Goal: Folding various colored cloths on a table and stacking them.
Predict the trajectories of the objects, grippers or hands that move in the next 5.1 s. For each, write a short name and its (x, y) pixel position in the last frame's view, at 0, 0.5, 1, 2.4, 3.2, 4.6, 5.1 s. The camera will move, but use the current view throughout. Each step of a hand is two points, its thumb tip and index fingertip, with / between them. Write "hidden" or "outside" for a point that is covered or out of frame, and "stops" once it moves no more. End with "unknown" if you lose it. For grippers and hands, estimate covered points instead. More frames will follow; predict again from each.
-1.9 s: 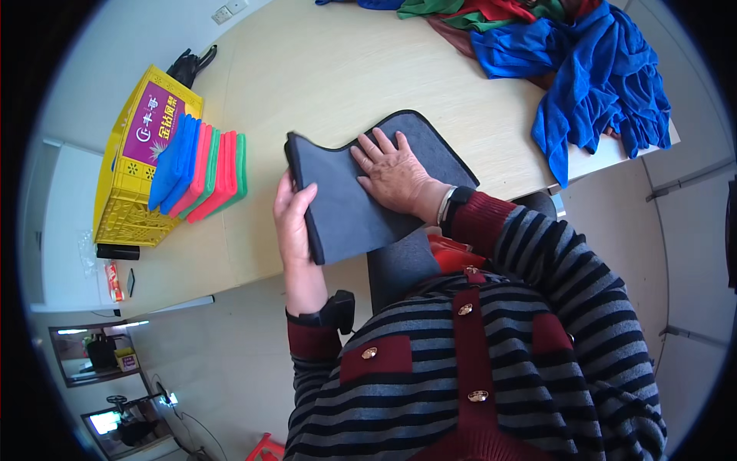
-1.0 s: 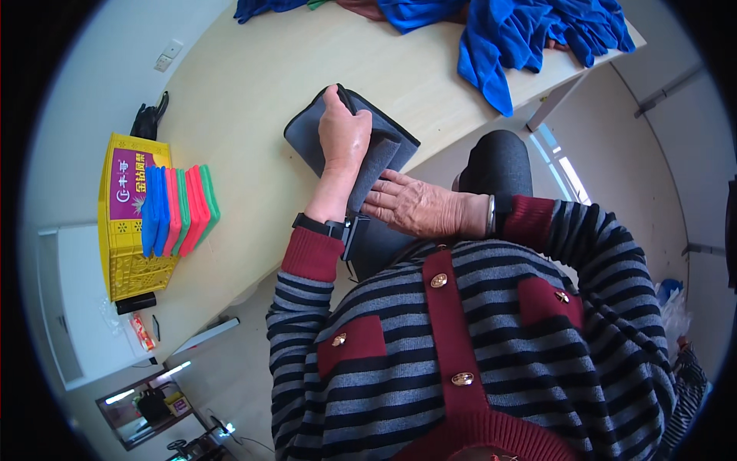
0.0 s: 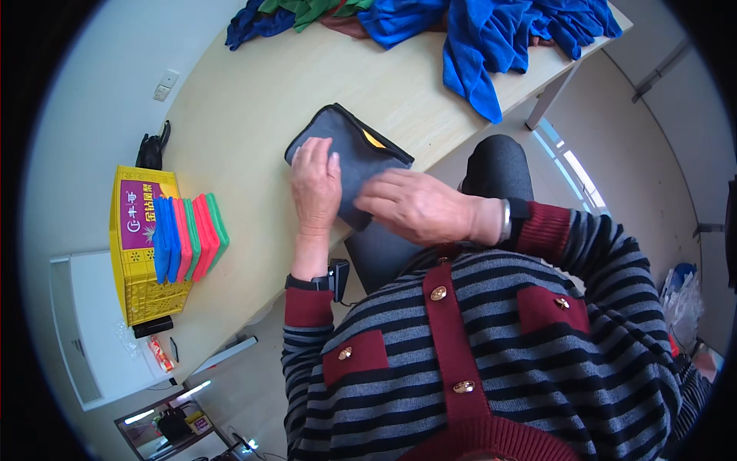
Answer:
dark gray cloth with black trim: (350, 161) (344, 167) (350, 164) (313, 209) (281, 260) (173, 209) (267, 159)
left hand: (332, 152)/(323, 135) (336, 158)/(316, 140) (345, 150)/(315, 134) (302, 269)/(290, 269) (261, 286)/(256, 275) (132, 216)/(136, 178) (234, 200)/(239, 183)
right hand: (382, 230)/(358, 204) (355, 162)/(343, 129) (340, 149)/(327, 124) (343, 206)/(322, 180) (370, 180)/(351, 160) (231, 166)/(209, 120) (322, 148)/(299, 138)

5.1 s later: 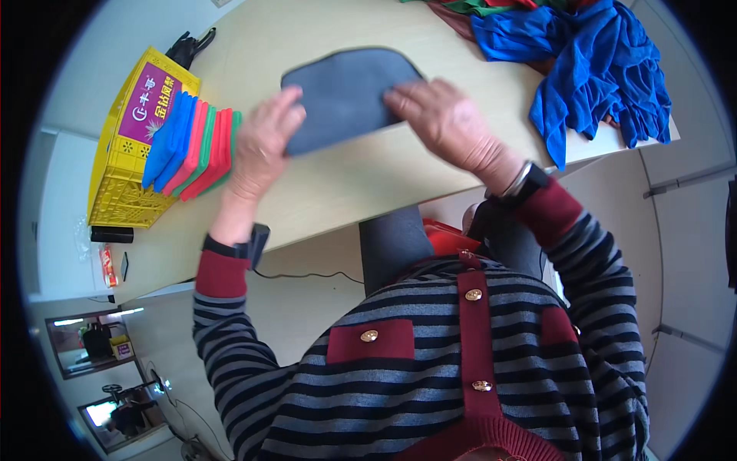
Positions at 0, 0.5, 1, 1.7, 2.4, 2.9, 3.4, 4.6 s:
dark gray cloth with black trim: (348, 99) (357, 145) (260, 148) (140, 149) (149, 143) (163, 136) (162, 136) (153, 143)
left hand: (282, 125)/(300, 109) (326, 155)/(312, 162) (250, 142)/(238, 132) (140, 150)/(127, 143) (146, 140)/(136, 129) (173, 119)/(164, 112) (195, 109)/(194, 96) outside
right hand: (411, 116)/(395, 95) (402, 123)/(416, 102) (330, 122)/(336, 102) (147, 121)/(159, 96) (173, 117)/(179, 89) (264, 99)/(264, 96) (531, 79)/(518, 68) (548, 123)/(551, 122)

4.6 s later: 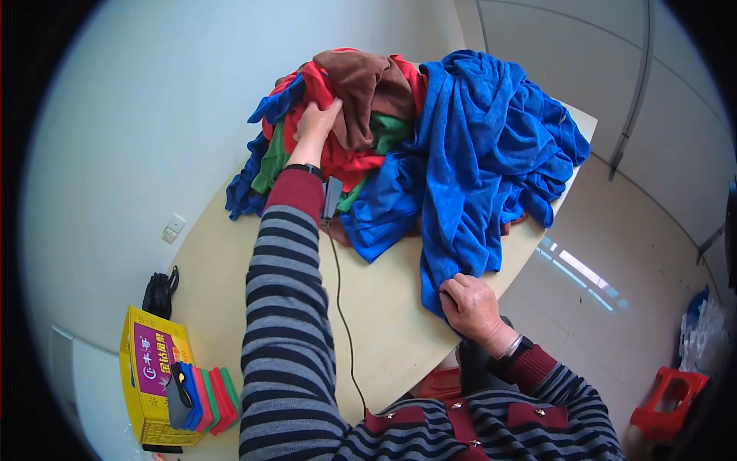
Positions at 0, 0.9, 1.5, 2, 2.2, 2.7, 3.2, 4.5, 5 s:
red cloth: (332, 133) (236, 257) (256, 408) (269, 415) (275, 400) (272, 362) (277, 346) (615, 345) (474, 394)
left hand: (328, 106)/(311, 103) (173, 227)/(184, 215) (177, 343)/(188, 334) (188, 371)/(192, 360) (190, 369)/(192, 360) (191, 357)/(190, 352) (179, 368)/(180, 365) (526, 311)/(536, 308) (299, 398)/(306, 391)
right hand: (447, 293)/(447, 292) (447, 288)/(450, 287) (246, 381)/(232, 335) (237, 392)/(233, 383) (256, 363)/(256, 355) (227, 304)/(218, 306) (317, 225)/(318, 216) (705, 330)/(704, 325) (717, 290)/(712, 294)

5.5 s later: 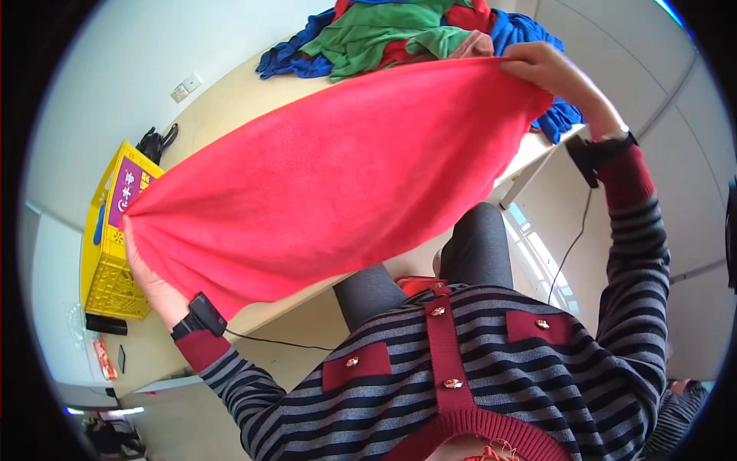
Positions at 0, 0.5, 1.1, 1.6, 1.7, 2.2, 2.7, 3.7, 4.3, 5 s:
red cloth: (340, 184) (324, 243) (344, 198) (366, 223) (370, 226) (380, 219) (385, 220) (402, 62) (298, 151) (358, 107)
left hand: (131, 217)/(145, 197) (150, 237)/(159, 233) (242, 151)/(239, 155) (377, 197)/(367, 192) (380, 203)/(372, 197) (394, 216)/(390, 208) (364, 180)/(356, 182) (210, 41)/(211, 55) (140, 81)/(140, 92) (204, 123)/(211, 116)
right hand: (510, 64)/(507, 68) (459, 87)/(464, 83) (374, 99)/(381, 106) (387, 186)/(381, 182) (392, 192)/(384, 184) (400, 200)/(388, 188) (419, 211)/(405, 191) (535, 20)/(516, 4) (404, 85)/(361, 67) (418, 159)/(398, 144)

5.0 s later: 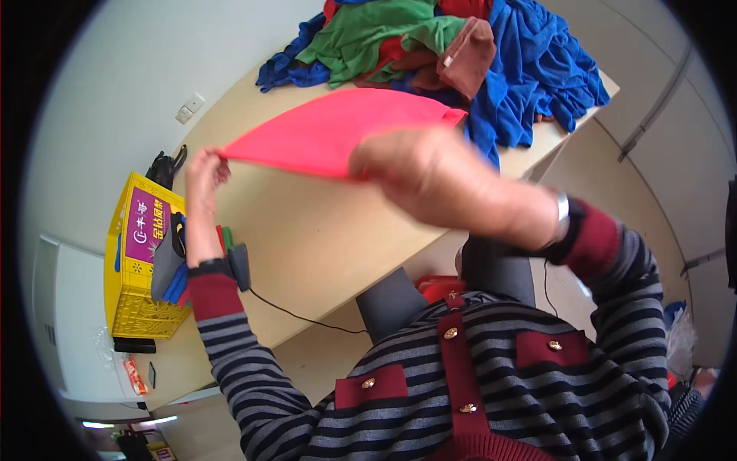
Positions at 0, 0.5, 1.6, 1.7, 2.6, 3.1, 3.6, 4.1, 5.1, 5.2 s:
red cloth: (340, 129) (338, 203) (330, 223) (331, 223) (329, 222) (339, 227) (350, 231) (350, 230) (341, 235) (336, 237)
left hand: (215, 156)/(221, 149) (235, 223)/(238, 215) (328, 306)/(323, 299) (327, 307)/(321, 300) (318, 306)/(317, 300) (317, 311)/(317, 306) (319, 313)/(318, 308) (318, 314)/(318, 309) (321, 317)/(318, 314) (320, 321)/(316, 316)
right hand: (379, 176)/(361, 169) (318, 299)/(307, 293) (402, 175)/(405, 172) (404, 178)/(407, 175) (401, 171)/(400, 170) (426, 193)/(422, 190) (441, 218)/(436, 216) (450, 235)/(434, 224) (436, 210)/(435, 205) (433, 208)/(432, 202)

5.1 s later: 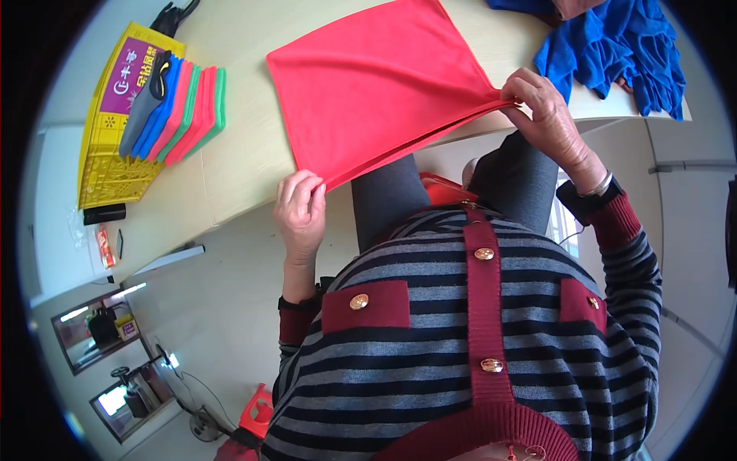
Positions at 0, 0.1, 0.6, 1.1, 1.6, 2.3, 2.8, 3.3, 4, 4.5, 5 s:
red cloth: (380, 90) (372, 90) (372, 86) outside outside (390, 72) (390, 89) (381, 78) (377, 75) (381, 77) (392, 83)
left hand: (319, 186)/(317, 181) (317, 191)/(313, 183) (311, 181)/(306, 175) (122, 57)/(125, 51) outside (288, 166)/(286, 162) (312, 32)/(307, 22) (284, 29)/(284, 27) (320, 90)/(310, 62) (321, 100)/(309, 70) (344, 152)/(326, 113)

